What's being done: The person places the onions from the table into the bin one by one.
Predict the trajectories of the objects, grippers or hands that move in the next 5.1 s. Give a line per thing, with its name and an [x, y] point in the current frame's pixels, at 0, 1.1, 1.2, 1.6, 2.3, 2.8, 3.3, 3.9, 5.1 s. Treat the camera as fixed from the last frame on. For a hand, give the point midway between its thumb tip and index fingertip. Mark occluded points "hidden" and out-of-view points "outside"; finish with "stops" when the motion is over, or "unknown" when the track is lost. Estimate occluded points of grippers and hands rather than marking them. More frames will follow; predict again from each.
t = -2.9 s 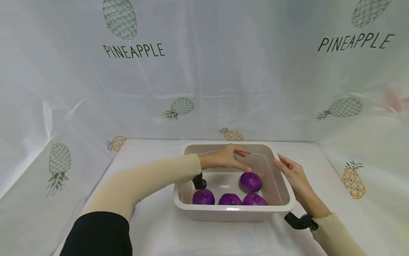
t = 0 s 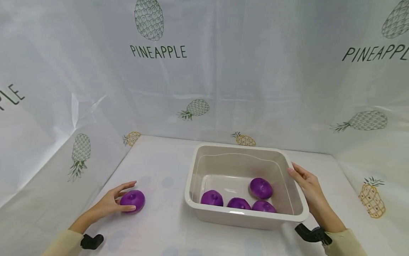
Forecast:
purple onion: [132, 202] [137, 187] [139, 182] [154, 158] [196, 142] [220, 149] [237, 164] [241, 179] [238, 186]
left hand: [133, 197] [137, 185] [139, 180] [154, 156] [198, 139] [224, 148] [242, 165] [247, 184] [242, 192]

